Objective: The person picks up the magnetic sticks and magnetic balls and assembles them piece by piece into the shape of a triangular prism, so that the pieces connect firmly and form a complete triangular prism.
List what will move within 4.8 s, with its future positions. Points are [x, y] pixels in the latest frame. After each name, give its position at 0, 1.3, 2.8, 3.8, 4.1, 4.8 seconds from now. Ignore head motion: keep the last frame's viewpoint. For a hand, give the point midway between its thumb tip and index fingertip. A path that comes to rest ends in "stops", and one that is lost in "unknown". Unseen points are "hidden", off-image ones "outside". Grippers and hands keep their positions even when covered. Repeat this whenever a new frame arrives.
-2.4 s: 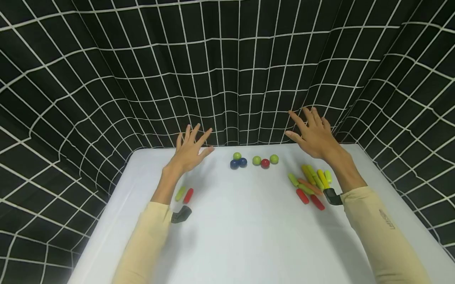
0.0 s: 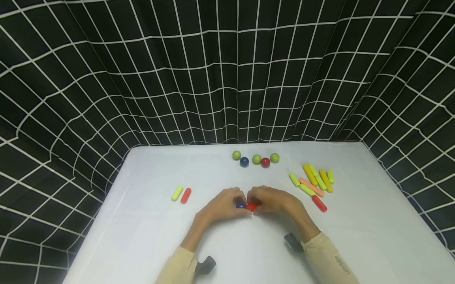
green magnetic ball: [274, 158] [274, 158] [264, 210] stops
red magnetic stick: [319, 204] [319, 204] [319, 204] [320, 200] [304, 198] [270, 193]
right hand: [257, 210] [275, 173] [266, 214] [321, 202] unknown

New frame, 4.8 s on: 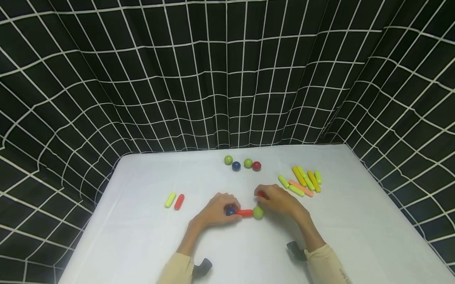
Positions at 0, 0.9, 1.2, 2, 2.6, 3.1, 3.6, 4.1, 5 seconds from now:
red magnetic ball: [257, 166] [257, 166] [256, 175] [254, 186] stops
red magnetic stick: [179, 202] [179, 202] [179, 202] [179, 202] [179, 202] [187, 199] [195, 197] [202, 195] [234, 196]
left hand: [245, 215] [246, 214] [246, 214] [246, 213] [246, 208] [199, 195] [188, 194] [210, 197] [241, 198]
right hand: [261, 199] [262, 178] [259, 177] [253, 192] [255, 196] [259, 212] [260, 213] [260, 214] [259, 210]

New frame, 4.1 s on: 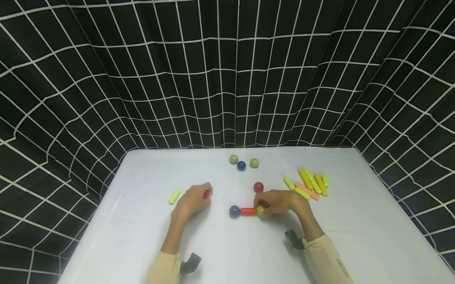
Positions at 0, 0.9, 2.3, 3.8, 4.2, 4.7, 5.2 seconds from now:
red magnetic ball: [258, 187] [258, 187] [248, 190] stops
red magnetic stick: [207, 193] [239, 196] [242, 201] stops
lime magnetic stick: [326, 181] [326, 181] [326, 181] hidden [313, 170] [282, 172] [256, 187]
left hand: [215, 196] [246, 198] [246, 216] stops
right hand: [265, 215] [264, 211] [267, 204] [338, 190] [317, 169] [285, 176] [259, 191]

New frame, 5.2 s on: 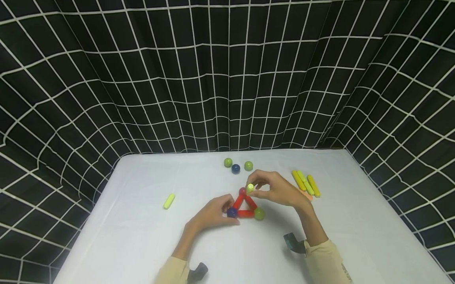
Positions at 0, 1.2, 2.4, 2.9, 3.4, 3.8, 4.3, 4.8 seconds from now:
lime magnetic stick: [250, 189] [232, 207] stops
lime magnetic stick: [296, 195] [296, 195] [293, 194] [285, 195] [277, 197] [269, 199] [261, 209] [261, 209]
right hand: [253, 192] [237, 212] [296, 199] [297, 197] unknown

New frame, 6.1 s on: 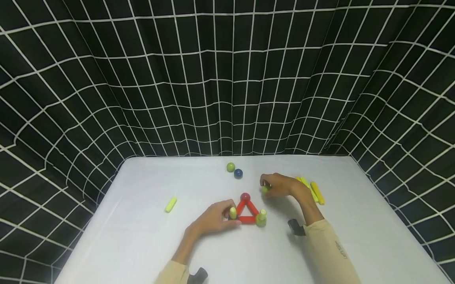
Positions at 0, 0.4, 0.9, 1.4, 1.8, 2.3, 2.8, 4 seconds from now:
green magnetic ball: [264, 188] [264, 198] [264, 209] stops
blue magnetic ball: [238, 174] [238, 174] [238, 174] [238, 174] [238, 174] [238, 174] [237, 185] [233, 206]
green magnetic ball: [230, 167] [230, 167] [230, 167] [230, 167] [230, 167] [230, 167] [228, 169] [220, 172]
left hand: [242, 220] [243, 220] [242, 220] [242, 220] [242, 221] [242, 181] [242, 184] [242, 218]
right hand: [267, 192] [266, 202] [265, 216] [267, 215] [266, 221] stops

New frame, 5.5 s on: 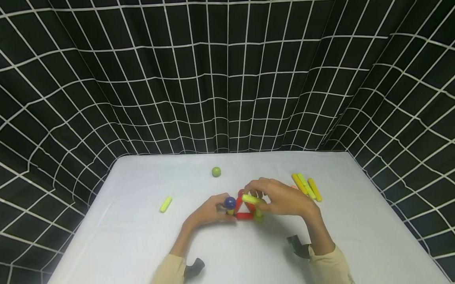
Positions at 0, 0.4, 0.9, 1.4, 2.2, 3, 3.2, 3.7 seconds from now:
right hand: [255, 200] [250, 208] [250, 209] [252, 208] [309, 189] [315, 191] [315, 193] [311, 207]

